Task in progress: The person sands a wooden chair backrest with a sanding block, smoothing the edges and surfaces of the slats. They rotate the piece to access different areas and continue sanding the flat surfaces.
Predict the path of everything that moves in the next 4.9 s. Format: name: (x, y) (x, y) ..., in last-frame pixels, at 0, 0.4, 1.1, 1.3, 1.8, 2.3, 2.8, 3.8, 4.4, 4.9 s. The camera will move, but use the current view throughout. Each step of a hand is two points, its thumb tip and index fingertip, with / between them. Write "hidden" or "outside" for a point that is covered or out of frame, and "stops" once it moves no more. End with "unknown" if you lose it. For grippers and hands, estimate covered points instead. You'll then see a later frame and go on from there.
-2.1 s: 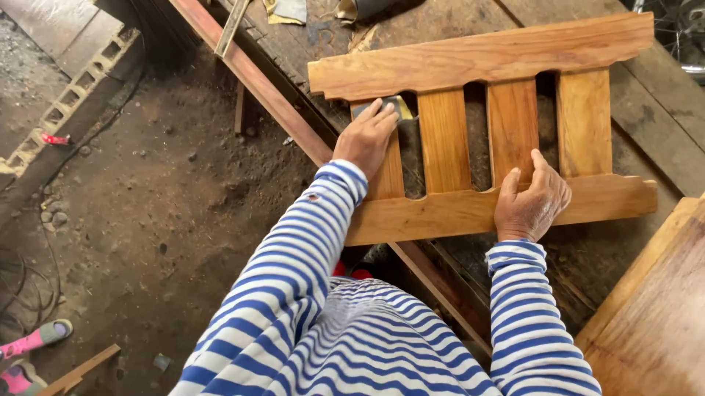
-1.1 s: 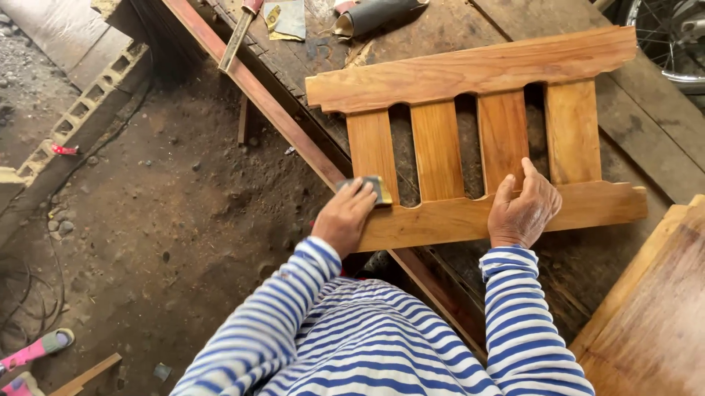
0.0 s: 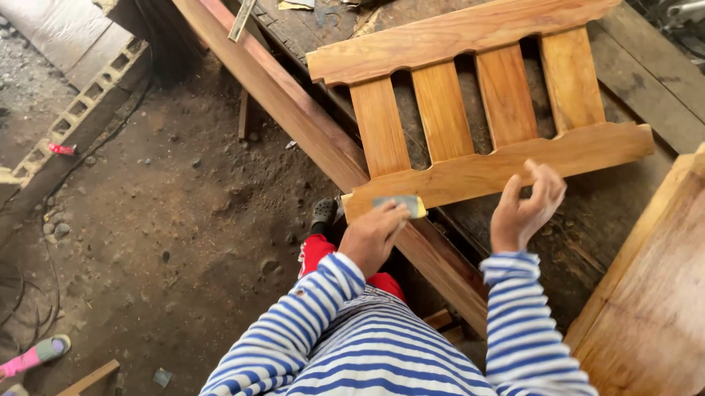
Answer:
slatted wooden chair backrest: (471, 105) (471, 104) (500, 136) (500, 139) (502, 136) (503, 136) (508, 134) (503, 136) (495, 130) (466, 102)
folded gray sandpaper pad: (400, 207) (377, 163) (386, 156) (401, 174) (442, 207) (416, 201) (435, 215) (480, 298) (477, 288) (480, 255)
left hand: (404, 224)/(409, 212) (365, 169)/(372, 164) (367, 166)/(384, 161) (384, 184)/(405, 183) (425, 225)/(442, 229) (393, 213)/(412, 218) (405, 227)/(434, 221) (368, 139)/(352, 157) (355, 143)/(340, 163) (331, 147)/(323, 169)
right hand: (517, 179)/(523, 167) (372, 216)/(376, 222) (445, 267)/(442, 274) (445, 265)/(448, 277) (450, 264)/(454, 276) (451, 262)/(458, 271) (422, 233)/(454, 219) (476, 303)/(470, 303) (469, 288)/(467, 286) (472, 266)/(466, 266)

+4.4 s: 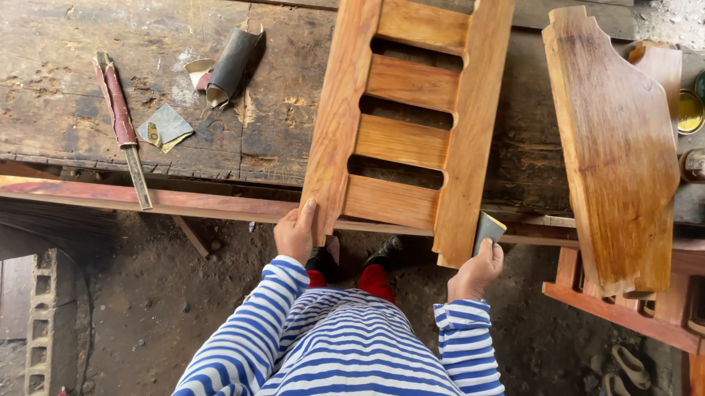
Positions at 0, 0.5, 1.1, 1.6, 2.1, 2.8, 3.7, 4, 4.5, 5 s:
slatted wooden chair backrest: (407, 113) (368, 108) stops
folded gray sandpaper pad: (488, 232) (469, 204) (479, 205) (490, 205) (369, 195) (401, 190) (401, 186) (405, 190) (411, 191) (406, 200)
left hand: (313, 204)/(312, 225) (297, 222)/(302, 240) (310, 228)/(313, 249) stops
right hand: (483, 237)/(480, 236) (471, 218)/(466, 220) (473, 199)/(482, 201) (500, 209)/(494, 215) (364, 211)/(361, 204) (399, 203)/(401, 198) (395, 200)/(399, 195) (399, 202)/(399, 200) (404, 196)/(410, 203) (398, 216)/(402, 201)

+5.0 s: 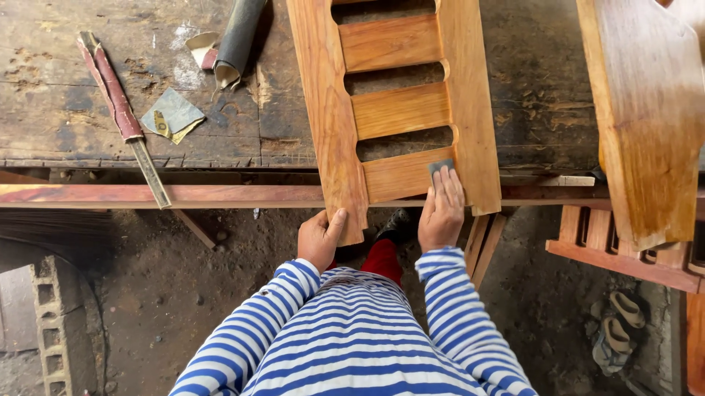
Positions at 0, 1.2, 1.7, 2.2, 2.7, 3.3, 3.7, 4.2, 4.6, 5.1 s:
folded gray sandpaper pad: (441, 172) (439, 178) (438, 169) (418, 166) (373, 151) (436, 152) (374, 177) (404, 168) (422, 149) (386, 156)
right hand: (433, 189)/(436, 173) (431, 195)/(434, 180) (431, 187)/(433, 172) (413, 183)/(413, 169) (369, 163)/(370, 148) (434, 170)/(434, 153) (371, 195)/(370, 179) (400, 187)/(398, 174) (430, 158)/(428, 149) (395, 163)/(393, 157)

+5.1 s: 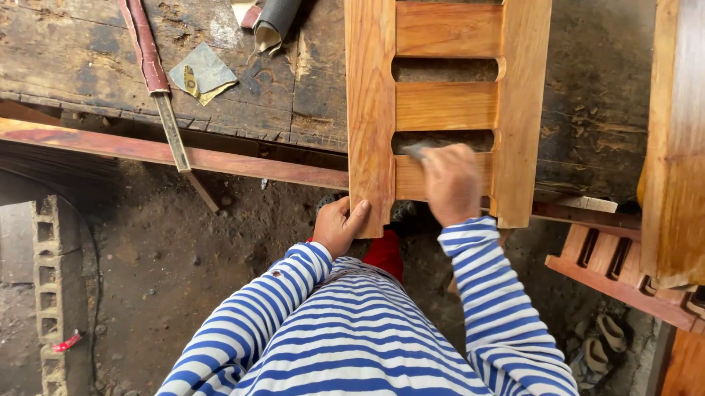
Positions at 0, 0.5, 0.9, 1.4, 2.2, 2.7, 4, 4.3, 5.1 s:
folded gray sandpaper pad: (418, 152) (412, 178) (474, 167) (414, 179) (407, 189) (407, 185) (401, 174) (401, 152) (472, 164)
right hand: (426, 160)/(426, 153) (402, 196)/(402, 183) (468, 180)/(468, 171) (411, 194)/(409, 185) (399, 191)/(425, 183) (404, 180)/(420, 183) (400, 178)/(407, 198) (398, 153)/(407, 171) (467, 169)/(470, 184)

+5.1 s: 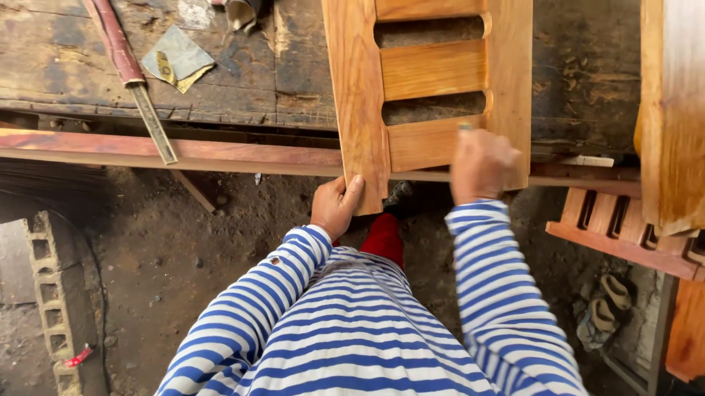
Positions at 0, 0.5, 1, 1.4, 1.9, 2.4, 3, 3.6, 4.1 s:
slatted wooden chair backrest: (430, 32) (413, 14) (411, 10) (431, 22) (434, 23) (420, 15) (413, 17) (436, 23) (417, 12)
folded gray sandpaper pad: (466, 130) (455, 160) (451, 180) (479, 180) (469, 181) (441, 182) (425, 200) (495, 174) (388, 113)
left hand: (359, 180)/(353, 195) (317, 154)/(317, 175) (457, 234)/(461, 185) (476, 210)/(471, 180) (456, 208)/(454, 186) (424, 186)/(422, 181) (471, 239)/(475, 194) (496, 202)/(496, 175) (387, 128)/(387, 111)
right hand: (462, 136)/(466, 151) (461, 144)/(468, 161) (449, 169)/(451, 161) (497, 170)/(477, 171) (485, 180)/(455, 178) (444, 177)/(435, 180) (434, 186)/(431, 191) (495, 176)/(472, 181) (492, 161)/(482, 163)

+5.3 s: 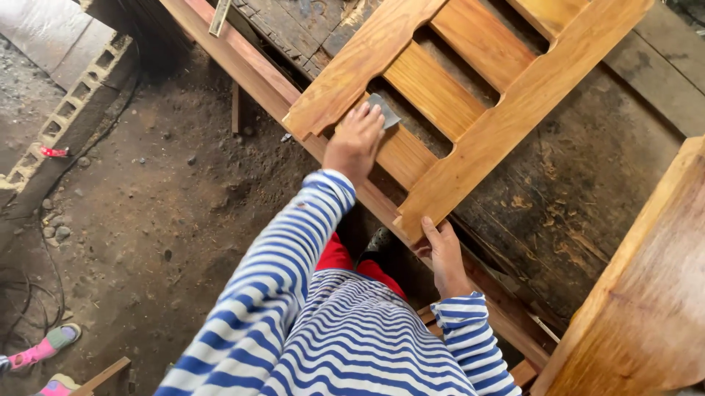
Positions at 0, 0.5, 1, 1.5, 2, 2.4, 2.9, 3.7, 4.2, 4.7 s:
slatted wooden chair backrest: (458, 68) (460, 65) (457, 70) (442, 106) (447, 105) stops
folded gray sandpaper pad: (381, 112) (381, 106) (386, 123) (398, 136) (408, 103) (435, 126) (455, 139) (420, 110) (401, 117) (408, 104)
left hand: (385, 133)/(384, 118) (384, 123)/(382, 110) (388, 144)/(387, 129) (400, 158)/(403, 140) (408, 120)/(410, 107) (428, 141)/(435, 126) (441, 154)/(452, 138) (419, 130)/(421, 111) (404, 138)/(407, 122) (409, 121)/(409, 108)
right hand: (425, 218)/(425, 218) (425, 219)/(429, 219) (419, 219)/(427, 205) (411, 253)/(412, 255) (501, 159)/(521, 143) (498, 167)/(511, 143) (503, 164)/(516, 142) (498, 166)/(511, 143) stops

